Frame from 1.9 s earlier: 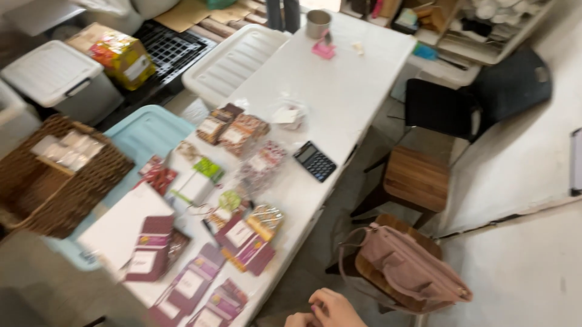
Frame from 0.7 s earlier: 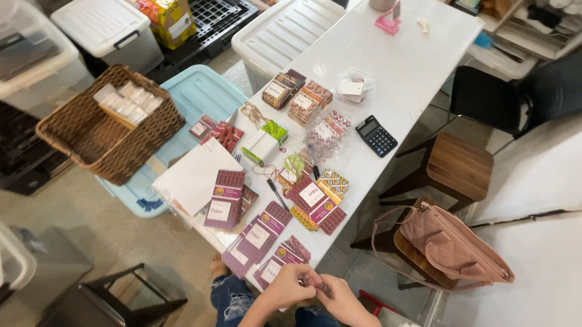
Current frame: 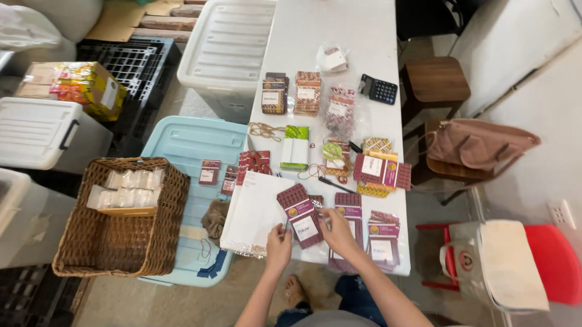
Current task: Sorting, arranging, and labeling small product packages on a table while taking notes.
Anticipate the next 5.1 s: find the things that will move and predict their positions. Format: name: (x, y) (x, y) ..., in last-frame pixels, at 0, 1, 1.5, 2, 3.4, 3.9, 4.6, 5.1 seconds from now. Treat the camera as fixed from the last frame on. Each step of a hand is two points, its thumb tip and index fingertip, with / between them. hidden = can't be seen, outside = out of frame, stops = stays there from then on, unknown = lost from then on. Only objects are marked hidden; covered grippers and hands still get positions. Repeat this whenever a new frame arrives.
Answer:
stack of purple Pukaw wrappers: (301, 216) (294, 223) (275, 217) (258, 215) (253, 220) (259, 220) (258, 219) (250, 215)
batch of purple Pukaw wrappers: hidden hidden hidden (292, 220) (284, 227) (300, 223) (299, 220) (305, 214)
left hand: (289, 230)/(283, 225) (294, 219)/(300, 215) (279, 227)/(283, 219) (270, 224)/(271, 209) (264, 229)/(267, 216) (265, 229)/(267, 216) (261, 228)/(265, 214) (254, 225)/(258, 211)
right hand: (321, 222)/(320, 216) (304, 219)/(305, 207) (294, 216)/(301, 220) (299, 211)/(306, 199) (288, 218)/(287, 219) (286, 220)/(288, 220) (298, 219)/(292, 213) (308, 213)/(320, 187)

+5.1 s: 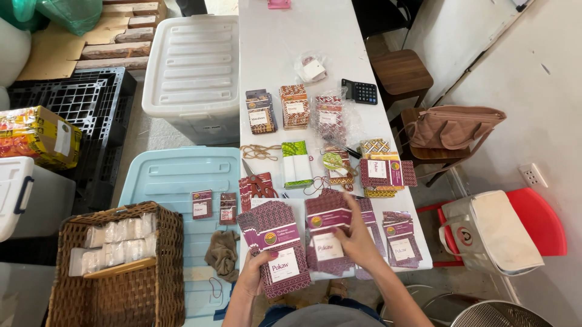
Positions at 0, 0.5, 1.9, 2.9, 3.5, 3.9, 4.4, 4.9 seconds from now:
stack of purple Pukaw wrappers: (276, 248) (281, 249) (282, 250) (277, 252) (285, 256) (278, 256) (290, 263) (301, 260)
batch of purple Pukaw wrappers: (329, 233) (321, 236) (321, 237) (331, 233) (325, 249) (378, 236) (364, 233) (361, 235)
left hand: (276, 255)/(275, 239) (284, 255)/(282, 240) (283, 254)/(278, 239) (277, 259)/(274, 245) (288, 262)/(284, 249) (280, 264)/(276, 250) (294, 269)/(292, 256) (306, 267)/(303, 259)
right hand: (332, 231)/(337, 201) (309, 240)/(310, 245) (306, 242)/(308, 245) (333, 229)/(333, 200) (316, 251)/(311, 248) (381, 233)/(409, 209) (367, 229)/(376, 216) (363, 235)/(367, 218)

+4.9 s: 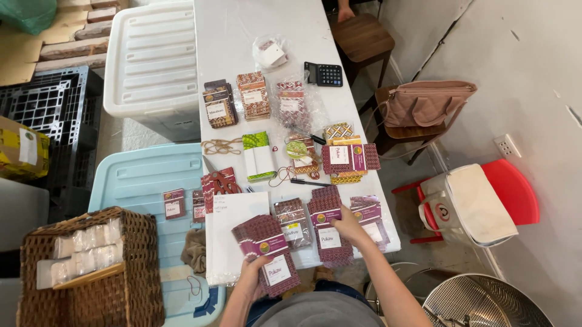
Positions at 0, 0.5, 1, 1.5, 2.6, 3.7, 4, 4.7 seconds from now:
stack of purple Pukaw wrappers: (268, 254) (279, 249) (280, 255) (275, 247) (268, 246) (229, 244) (211, 246) (197, 253)
batch of purple Pukaw wrappers: (329, 223) (323, 223) (316, 217) (314, 212) stops
batch of purple Pukaw wrappers: hidden hidden hidden hidden hidden (259, 233) (244, 247) (228, 259)
left hand: (273, 261)/(271, 253) (285, 254)/(281, 247) (288, 260)/(284, 253) (282, 253)/(280, 244) (273, 252)/(271, 242) (234, 250)/(234, 236) (215, 255)/(222, 241) (205, 263)/(213, 249)
right hand: (331, 224)/(336, 206) (314, 223)/(321, 203) (317, 210)/(321, 196) (309, 217)/(315, 206) (328, 205)/(332, 204) (253, 234)/(252, 235) (250, 238)/(250, 238) (230, 248)/(229, 245)

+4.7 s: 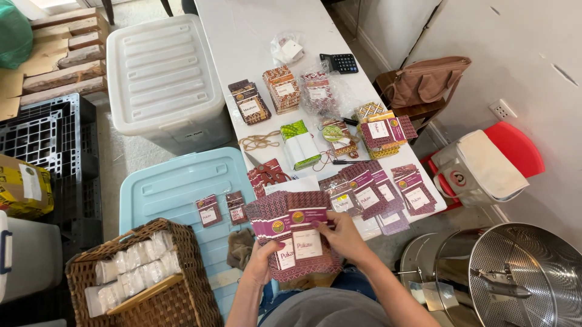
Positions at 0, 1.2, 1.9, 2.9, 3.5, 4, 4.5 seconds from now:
stack of purple Pukaw wrappers: (276, 236) (287, 239) (303, 235) (371, 232) (382, 238) (379, 241) (356, 257)
batch of purple Pukaw wrappers: (312, 233) (325, 230) (360, 218) (427, 217) (434, 224) (427, 229) (432, 229)
left hand: (283, 245)/(284, 233) (289, 247)/(287, 233) (307, 243)/(303, 229) (377, 240)/(365, 226) (383, 248)/(371, 234) (384, 252)/(371, 238) (365, 267)/(355, 252)
right hand: (314, 222)/(309, 221) (316, 229)/(314, 229) (362, 213)/(345, 205) (401, 217)/(409, 222) (404, 228)/(413, 229) (406, 229)/(399, 227) (421, 222)/(409, 199)

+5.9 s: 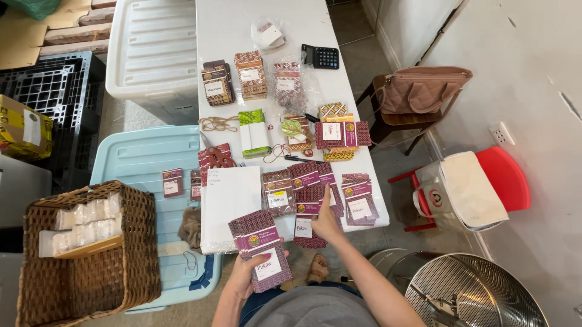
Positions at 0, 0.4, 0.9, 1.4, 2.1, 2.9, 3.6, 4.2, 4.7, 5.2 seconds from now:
stack of purple Pukaw wrappers: (260, 250) (263, 240) (265, 231) (257, 230) (261, 231) (255, 227) (245, 233) (248, 237) (254, 237) (242, 236)
batch of purple Pukaw wrappers: (311, 216) (310, 218) (312, 214) (305, 219) (278, 200) stops
batch of purple Pukaw wrappers: hidden hidden hidden hidden hidden hidden (274, 226) (276, 234) (282, 233) (291, 223)
left hand: (271, 255)/(274, 238) (263, 246)/(274, 233) (269, 240)/(268, 228) (258, 237)/(259, 230) (263, 239)/(263, 230) (259, 238)/(258, 226) (249, 239)/(253, 234) (254, 244)/(252, 235) (259, 247)/(257, 232) (244, 244)/(241, 234)
right hand: (312, 222)/(329, 182) (312, 224)/(320, 190) (271, 226)/(279, 223) (306, 227)/(310, 219) (293, 219)/(294, 219) (270, 221)/(277, 220) (277, 222)/(280, 223) (273, 227)/(276, 229) (265, 231)/(266, 227) (290, 218)/(298, 186)

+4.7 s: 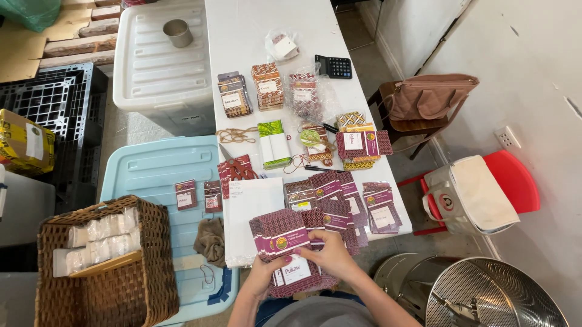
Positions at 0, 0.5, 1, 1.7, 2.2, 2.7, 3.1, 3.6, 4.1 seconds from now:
stack of purple Pukaw wrappers: (286, 251) (271, 249) (272, 250) (268, 248) (282, 245) (271, 247) (280, 248) (273, 252) (276, 247)
batch of purple Pukaw wrappers: (316, 246) (324, 236) (313, 237) (317, 230) (318, 232) (315, 232) (316, 233) (309, 239) (321, 232)
left hand: (291, 261)/(285, 245) (275, 257)/(269, 247) (277, 258)/(272, 249) (270, 256)/(267, 246) (287, 254)/(275, 241) (275, 254)/(274, 243) (290, 256)/(281, 238) (282, 256)/(279, 244) (282, 254)/(275, 239)
right hand: (299, 245)/(298, 241) (322, 231)/(329, 198) (315, 234)/(316, 222) (318, 227)/(318, 212) (317, 232)/(304, 229) (318, 228)/(313, 221) (316, 236)/(304, 223) (310, 236)/(310, 238) (325, 234)/(311, 229)

